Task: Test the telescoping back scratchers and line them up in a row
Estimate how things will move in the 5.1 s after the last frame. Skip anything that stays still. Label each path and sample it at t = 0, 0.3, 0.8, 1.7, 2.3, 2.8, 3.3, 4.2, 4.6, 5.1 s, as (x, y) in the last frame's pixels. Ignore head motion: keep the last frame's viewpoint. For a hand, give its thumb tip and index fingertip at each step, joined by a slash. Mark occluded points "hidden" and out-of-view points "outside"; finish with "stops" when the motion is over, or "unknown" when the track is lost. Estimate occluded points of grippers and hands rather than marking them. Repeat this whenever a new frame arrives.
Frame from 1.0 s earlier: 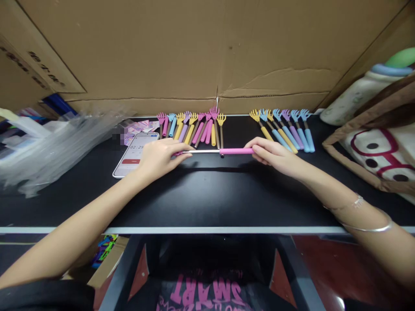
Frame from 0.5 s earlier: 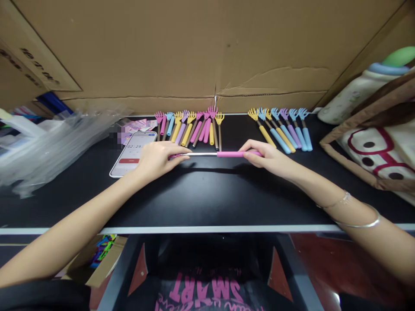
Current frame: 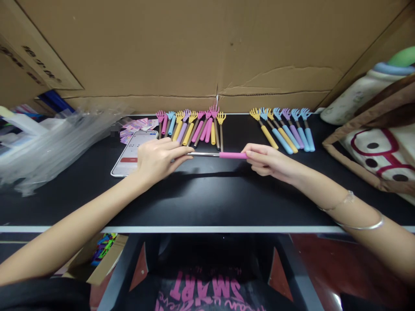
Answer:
left hand: (192, 155)/(190, 150) (193, 155)/(189, 151) (193, 151)/(186, 153) (198, 152)/(190, 156) (198, 155)/(188, 160) (201, 153)/(190, 155) (203, 153)/(192, 155) (201, 161)/(190, 163) (203, 156)/(193, 158) (198, 151)/(196, 149)
right hand: (244, 153)/(250, 158) (243, 154)/(250, 161) (244, 150)/(251, 158) (247, 147)/(257, 154) (245, 156)/(248, 154) (245, 150)/(250, 153) (245, 150)/(249, 155) (243, 162)/(245, 161) (241, 156)/(242, 155) (246, 151)/(242, 150)

